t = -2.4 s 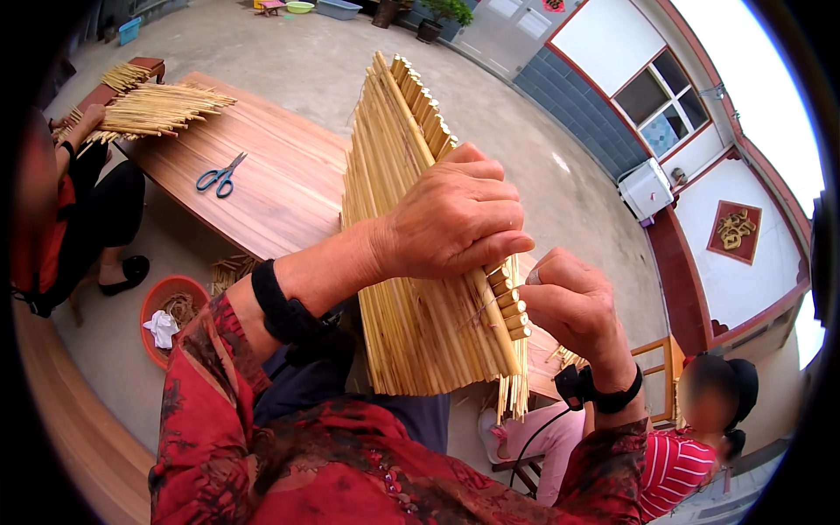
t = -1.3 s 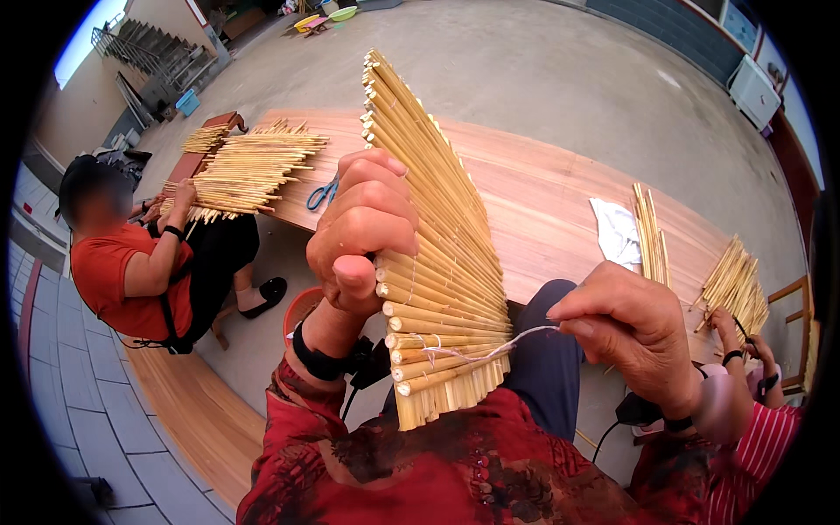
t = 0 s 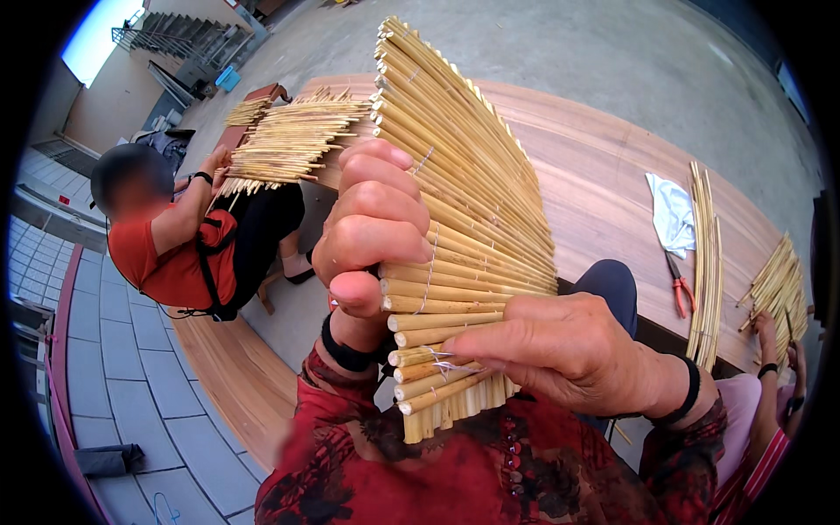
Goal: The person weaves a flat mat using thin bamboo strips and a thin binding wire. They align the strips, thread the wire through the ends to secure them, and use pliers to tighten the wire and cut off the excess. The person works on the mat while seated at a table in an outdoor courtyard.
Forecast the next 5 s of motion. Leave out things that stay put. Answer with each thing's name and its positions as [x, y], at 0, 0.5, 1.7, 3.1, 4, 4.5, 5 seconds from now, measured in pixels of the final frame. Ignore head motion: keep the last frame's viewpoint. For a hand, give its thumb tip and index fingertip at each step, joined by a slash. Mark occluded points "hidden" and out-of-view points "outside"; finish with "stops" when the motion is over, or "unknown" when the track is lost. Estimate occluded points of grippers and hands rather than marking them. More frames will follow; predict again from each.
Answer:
woven bamboo mat: [466, 230] [469, 226] [490, 305] [514, 192] [511, 188] [516, 182] [515, 181]
needle with white binding thread: [444, 357] [447, 354] [550, 345] [625, 332] [623, 332] [634, 345] [629, 297]
left hand: [337, 327]/[423, 244] [339, 316]/[427, 242] [544, 255]/[527, 224] [710, 252]/[645, 226] [707, 233]/[646, 216] [716, 222]/[654, 211] [708, 208]/[662, 201]
right hand: [484, 367]/[454, 345] [502, 363]/[466, 346] [583, 356]/[552, 337] [672, 339]/[664, 327] [671, 324]/[665, 317] [685, 325]/[678, 307] [679, 310]/[661, 255]

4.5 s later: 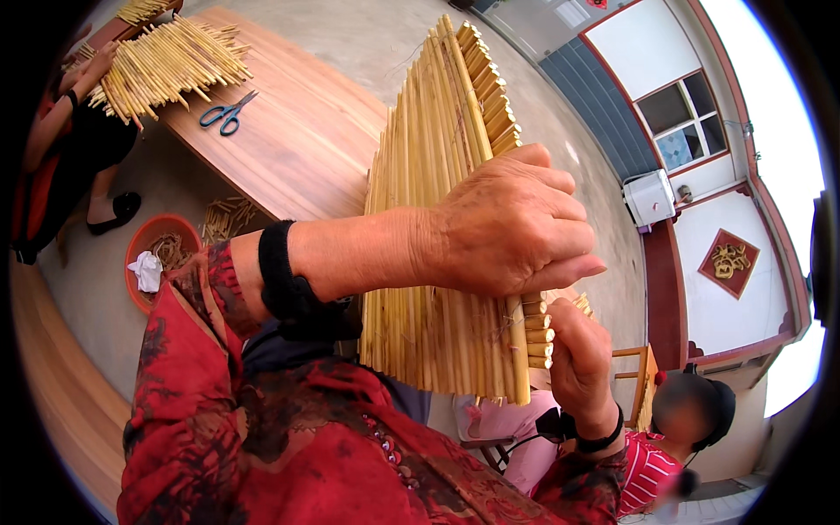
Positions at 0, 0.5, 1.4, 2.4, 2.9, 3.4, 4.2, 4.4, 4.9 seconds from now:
woven bamboo mat: [433, 197] [428, 195] [436, 237] [440, 174] [440, 147] [448, 108] [351, 178] [351, 203] [351, 198]
red-handled pliers: [485, 313] [485, 313] [485, 313] [485, 313] [485, 313] [485, 313] [461, 308] [460, 312] [517, 270]
needle with white binding thread: [499, 345] [494, 309] [516, 262] [534, 190] [580, 162] [512, 39] hidden hidden hidden
left hand: [585, 269]/[545, 253] [581, 260]/[550, 248] [564, 227]/[549, 210] [533, 171]/[549, 153] [541, 142]/[550, 123] [479, 25]/[490, 5] [227, 115]/[228, 120] [240, 179]/[242, 181] [261, 238]/[259, 249]
right hand: [533, 334]/[535, 319] [534, 322]/[530, 282] [547, 303]/[579, 276] [568, 220]/[580, 204] [570, 210]/[581, 209] [539, 241]/[542, 241] [456, 315]/[463, 316] [463, 322]/[467, 322] [518, 297]/[517, 285]

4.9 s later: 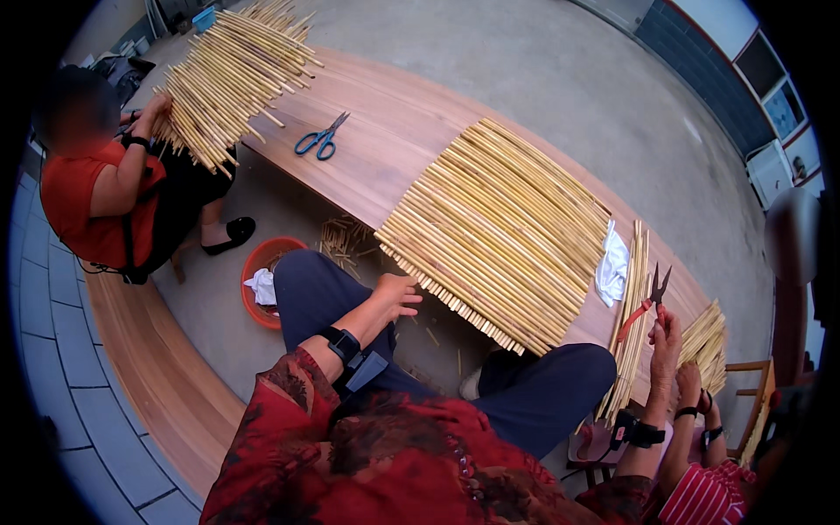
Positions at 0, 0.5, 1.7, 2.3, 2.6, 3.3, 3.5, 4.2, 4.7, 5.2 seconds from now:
red-handled pliers: [652, 301] [457, 306] [433, 288] [438, 283] [437, 282] [433, 273] [434, 271] [423, 254] [417, 241] [417, 246]
left hand: [412, 273]/[410, 280] [452, 326]/[460, 327] [439, 297]/[446, 298] [443, 296]/[451, 297] [444, 294]/[452, 297] [440, 283]/[448, 294] [440, 284]/[444, 295] [386, 231]/[395, 248] [391, 235]/[396, 249] [392, 236]/[397, 249]
right hand: [652, 324]/[652, 312] [481, 324]/[476, 312] [431, 321]/[441, 278] [437, 311]/[443, 271] [439, 305]/[444, 270] [437, 296]/[442, 266] [441, 285]/[442, 264] [438, 263]/[440, 251] [435, 240]/[434, 234] [435, 243]/[435, 239]

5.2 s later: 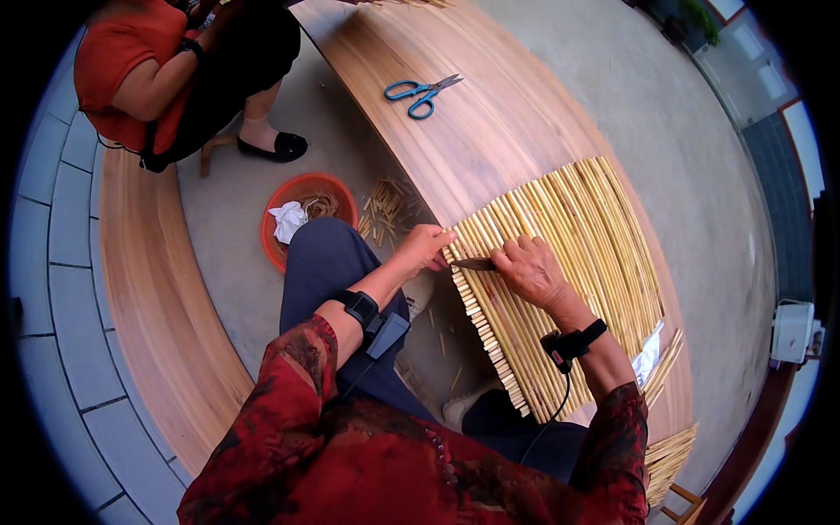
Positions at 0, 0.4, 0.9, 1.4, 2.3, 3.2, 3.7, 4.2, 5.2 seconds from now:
woven bamboo mat: [558, 276] [563, 272] [557, 274] [545, 261] [514, 243] [515, 249] [522, 239] stops
red-handled pliers: [487, 265] [506, 293] [611, 340] [582, 386] [603, 391] stops
needle with white binding thread: hidden hidden hidden [516, 255] [448, 293] [426, 343] [470, 381] [468, 398] [416, 320]
left hand: [456, 232]/[454, 247] [455, 227]/[452, 244] [459, 228]/[463, 234] [467, 222]/[467, 229] [418, 324]/[419, 310] [430, 325]/[437, 309] [406, 391]/[413, 370] [455, 439]/[470, 432] [415, 354]/[420, 356]
right hand: [502, 266]/[503, 261] [515, 301]/[511, 286] [616, 354]/[616, 342] [570, 391]/[580, 393] [442, 364]/[450, 361] [396, 434]/[409, 431] [508, 466]/[512, 461] [495, 446]/[500, 445] [482, 368]/[486, 357]

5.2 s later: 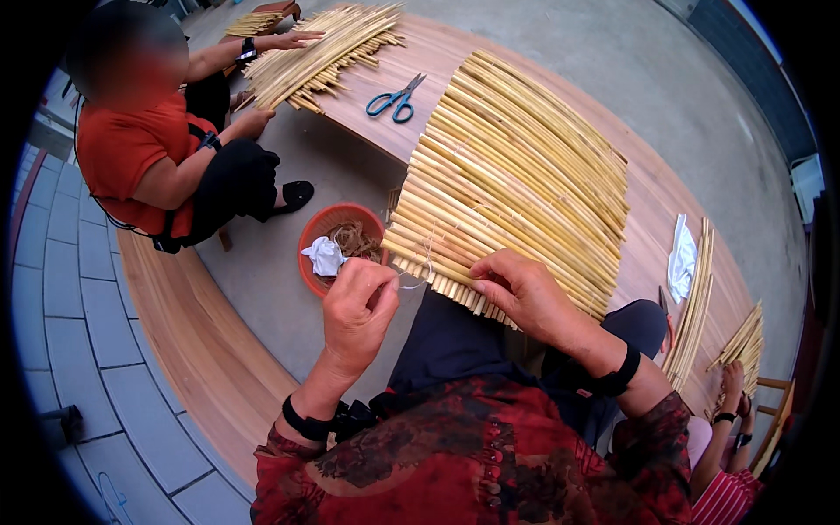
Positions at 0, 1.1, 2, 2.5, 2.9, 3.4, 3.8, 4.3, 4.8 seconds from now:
needle with white binding thread: [417, 281] [422, 281] [425, 271] [426, 274] [428, 270] [424, 269] [436, 253] [435, 261] [441, 262]
left hand: [393, 284]/[394, 279] [403, 275]/[403, 271] [401, 266]/[401, 263] [402, 270]/[398, 266] [406, 260]/[405, 257] [407, 258]/[405, 253] [427, 251]/[417, 249] [414, 259]/[407, 259] [411, 268]/[404, 267]
right hand: [477, 287]/[479, 275] [484, 275]/[483, 264] [470, 251]/[468, 235] [470, 251]/[469, 244] [469, 250]/[468, 242] [467, 247]/[466, 240] [468, 241]/[462, 218] [464, 248]/[462, 233] [451, 240]/[455, 237]

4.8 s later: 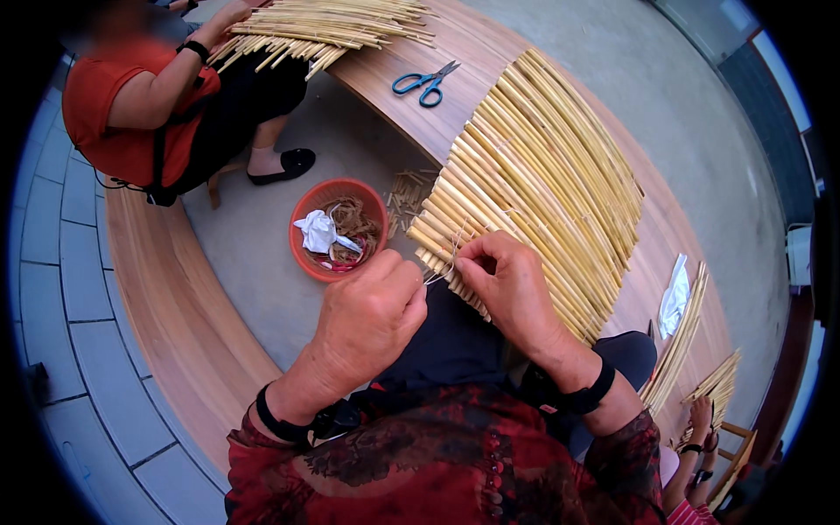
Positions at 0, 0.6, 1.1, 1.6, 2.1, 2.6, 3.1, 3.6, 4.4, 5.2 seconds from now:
needle with white binding thread: [440, 273] [447, 276] [450, 271] [459, 257] [471, 259] [498, 232] [536, 231] [527, 269] [476, 277] [475, 275]
left hand: [416, 292]/[410, 292] [423, 296]/[414, 294] [426, 291]/[419, 288] [437, 275]/[426, 274] [439, 263]/[419, 256] [427, 195]/[417, 175] [457, 208]/[457, 198] [464, 228]/[464, 216] [450, 249]/[458, 248] [446, 249]/[461, 245]
right hand: [462, 263]/[467, 260] [466, 264]/[469, 263] [465, 260]/[469, 261] [479, 259]/[474, 242] [492, 263]/[497, 256] [564, 247]/[566, 250] [649, 166]/[638, 167] [564, 206]/[560, 206] [501, 292]/[492, 274] [508, 290]/[496, 277]

